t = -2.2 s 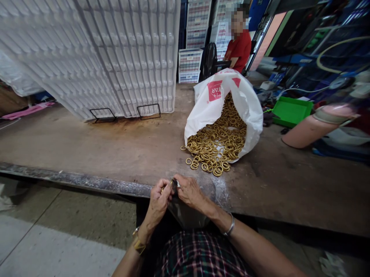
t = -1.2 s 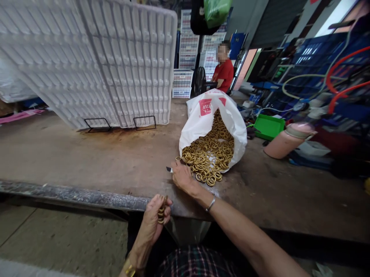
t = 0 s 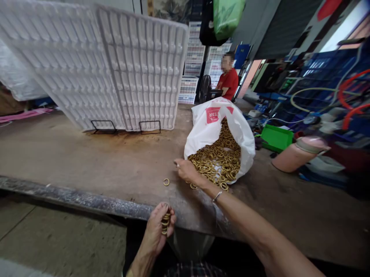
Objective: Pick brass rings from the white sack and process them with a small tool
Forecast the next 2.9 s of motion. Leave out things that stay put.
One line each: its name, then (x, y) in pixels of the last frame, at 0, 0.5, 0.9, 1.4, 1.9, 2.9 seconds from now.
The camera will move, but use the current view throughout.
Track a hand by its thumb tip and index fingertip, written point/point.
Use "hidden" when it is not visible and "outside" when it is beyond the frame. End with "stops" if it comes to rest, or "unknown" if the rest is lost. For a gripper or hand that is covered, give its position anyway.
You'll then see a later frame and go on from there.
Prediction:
small metal cutting tool: (176, 164) (164, 180) (166, 182) (183, 189) (185, 190) (181, 193)
bunch of brass rings: (165, 221) (168, 226) (167, 217) (167, 206) hidden hidden
brass ring: (166, 182) (165, 184) (169, 190) (175, 199) (176, 199) (173, 198)
left hand: (169, 205)/(169, 210) (173, 208)/(172, 207) (168, 204)/(169, 208) (177, 201)/(178, 198) (177, 199)/(176, 201) (174, 199)/(174, 203)
right hand: (178, 169)/(173, 167) (167, 183)/(164, 179) (168, 185)/(166, 181) (175, 194)/(174, 195) (177, 195)/(177, 198) (174, 194)/(173, 200)

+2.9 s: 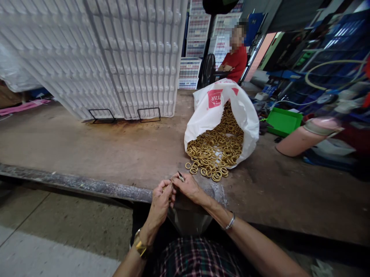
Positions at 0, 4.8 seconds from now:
small metal cutting tool: (181, 177) (187, 191)
left hand: (174, 183)/(174, 187) (167, 160)/(167, 162)
right hand: (173, 179)/(172, 184) (186, 195)/(183, 192)

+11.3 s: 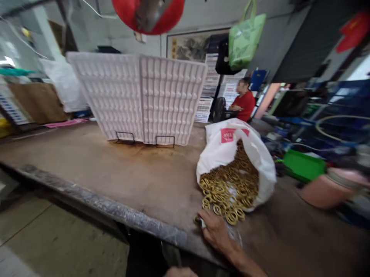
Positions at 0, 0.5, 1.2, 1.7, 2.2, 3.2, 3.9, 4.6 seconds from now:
small metal cutting tool: (202, 222) (202, 219) (216, 225) (212, 232) (209, 227) (197, 234) (207, 215) (208, 211)
brass ring: (197, 221) (199, 219) (207, 222) (201, 227) (198, 228) (196, 227) (197, 236) (189, 239)
right hand: (207, 226)/(197, 217) (204, 220)/(200, 217) (209, 220)/(205, 218) (204, 227)/(199, 226) (200, 223)/(199, 231) (202, 238)/(195, 236) (210, 219)/(206, 208) (210, 213)/(207, 206)

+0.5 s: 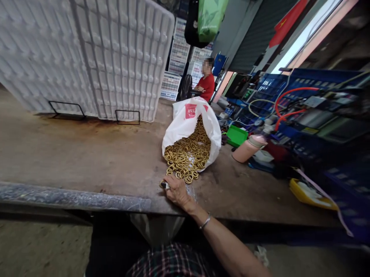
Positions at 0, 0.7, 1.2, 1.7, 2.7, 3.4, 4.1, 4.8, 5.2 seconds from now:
small metal cutting tool: (165, 185) (176, 186) (172, 193) (170, 190) (160, 198) (170, 181) (171, 177) (169, 177) (165, 183)
brass ring: (163, 185) (169, 186) (163, 191) (161, 192) (158, 192) (159, 199) (152, 203) hidden hidden
brass ring: hidden (170, 174) (170, 174) (170, 174) (170, 174) (170, 174) (168, 178) (162, 188) (159, 182)
right hand: (167, 185)/(164, 184) (171, 184)/(168, 183) (166, 190)/(162, 190) (163, 188)/(161, 195) (165, 200)/(159, 200) (172, 184)/(169, 176) (172, 179)/(170, 174) (162, 181)/(160, 183) (159, 182)/(158, 187)

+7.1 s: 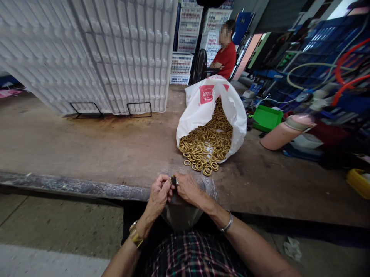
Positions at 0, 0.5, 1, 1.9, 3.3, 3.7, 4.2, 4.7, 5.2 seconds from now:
small metal cutting tool: (175, 182) (183, 170) (181, 175) (179, 178) (178, 175) (178, 176) (174, 183) (175, 180) (186, 163)
brass ring: (172, 181) (172, 181) (171, 183) (168, 180) (169, 180) (170, 180) (170, 182) (171, 182) (164, 188)
right hand: (179, 183)/(174, 180) (180, 172)/(179, 177) (173, 179)/(172, 181) (171, 176)/(170, 182) (171, 174)/(170, 180) (171, 175)/(170, 181) (177, 185)/(172, 185) (180, 181)/(176, 180) (191, 165)/(188, 161)

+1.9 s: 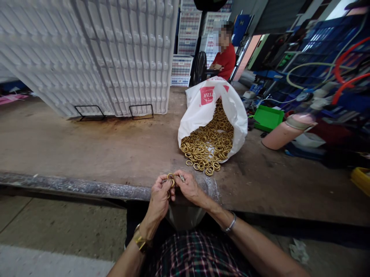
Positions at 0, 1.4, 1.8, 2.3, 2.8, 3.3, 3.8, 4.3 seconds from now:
small metal cutting tool: (182, 178) (181, 175) (181, 176) (176, 183) (177, 180) (188, 163) (183, 168) (181, 175)
brass ring: (171, 179) (172, 180) (173, 179) (173, 182) (173, 181) (167, 187) (165, 190) hidden
brass ring: (189, 163) (189, 163) (189, 163) (189, 163) (189, 163) (189, 163) (180, 170) (171, 176)
left hand: (173, 179)/(170, 178) (171, 179)/(170, 181) (173, 181)/(174, 185) (172, 182)/(174, 186) (173, 183)/(174, 188) (168, 178)/(168, 181) (168, 178)/(166, 180) (171, 176)/(171, 181)
right hand: (174, 176)/(172, 181) (174, 174)/(172, 180) (173, 175)/(173, 180) (179, 184)/(175, 185) (182, 181)/(178, 180) (193, 165)/(190, 162) (185, 170)/(183, 167) (174, 175)/(173, 177)

